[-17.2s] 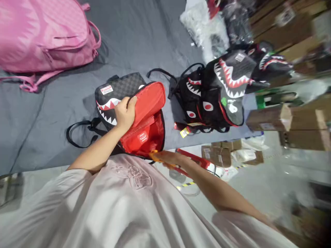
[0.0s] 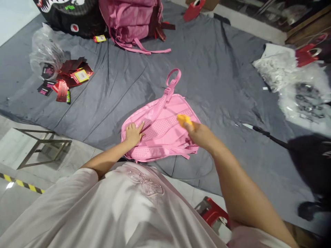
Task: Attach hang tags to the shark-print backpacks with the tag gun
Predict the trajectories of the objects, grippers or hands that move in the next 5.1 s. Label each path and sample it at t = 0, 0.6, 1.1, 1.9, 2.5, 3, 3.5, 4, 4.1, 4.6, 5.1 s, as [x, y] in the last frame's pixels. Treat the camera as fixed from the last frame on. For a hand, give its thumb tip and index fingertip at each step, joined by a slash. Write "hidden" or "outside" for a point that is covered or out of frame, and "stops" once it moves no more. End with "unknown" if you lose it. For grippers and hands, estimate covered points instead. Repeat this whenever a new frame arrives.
orange gun tool with metal nozzle: [185, 122] [206, 157] [203, 160] [162, 175] [164, 166] [166, 165] [166, 171] [148, 181] [146, 177] [144, 173] [157, 173]
pink shark backpack: [160, 129] [163, 127] [170, 127] [171, 126] [172, 126] [175, 126] [172, 127] [173, 124] [173, 126] [173, 124] [198, 121]
left hand: [145, 132]/[142, 121] [152, 151]/[157, 145] [160, 145]/[161, 136] [143, 119]/[142, 124] [147, 124]/[147, 131] [145, 118]/[151, 127] [148, 121]/[156, 125] [148, 121]/[156, 126] [148, 121]/[156, 126] [148, 153]/[165, 149] [172, 137]/[169, 120]
right hand: [179, 124]/[182, 133] [215, 153]/[219, 166] [210, 158]/[208, 164] [160, 179]/[162, 181] [160, 168]/[166, 170] [162, 167]/[166, 169] [163, 172]/[166, 173] [145, 186]/[146, 186] [144, 180]/[144, 181] [142, 174]/[141, 175] [154, 176]/[159, 171]

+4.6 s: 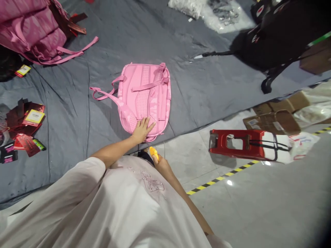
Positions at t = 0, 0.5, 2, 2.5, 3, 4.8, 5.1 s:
orange gun tool with metal nozzle: [154, 154] [163, 145] hidden hidden hidden [163, 130] [169, 139]
pink shark backpack: [145, 100] [156, 81] [151, 110] [142, 103] [133, 107] [141, 113] [141, 118]
left hand: [145, 136]/[155, 124] [148, 108]/[137, 98] [164, 104]/[158, 107] [146, 90]/[138, 101] [132, 93]/[127, 105] [142, 98]/[136, 107] [143, 103]/[136, 112]
right hand: [153, 156]/[154, 158] [161, 148]/[162, 142] unknown

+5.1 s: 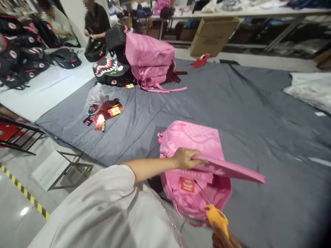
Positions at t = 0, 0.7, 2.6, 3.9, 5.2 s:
orange gun tool with metal nozzle: [211, 218] outside [233, 240] outside outside
pink shark backpack: [195, 169] [211, 168] [199, 164] [195, 169] hidden
left hand: [207, 158]/[193, 159] [198, 154]/[184, 154] [182, 169]/[167, 156] [177, 171]/[172, 172] unknown

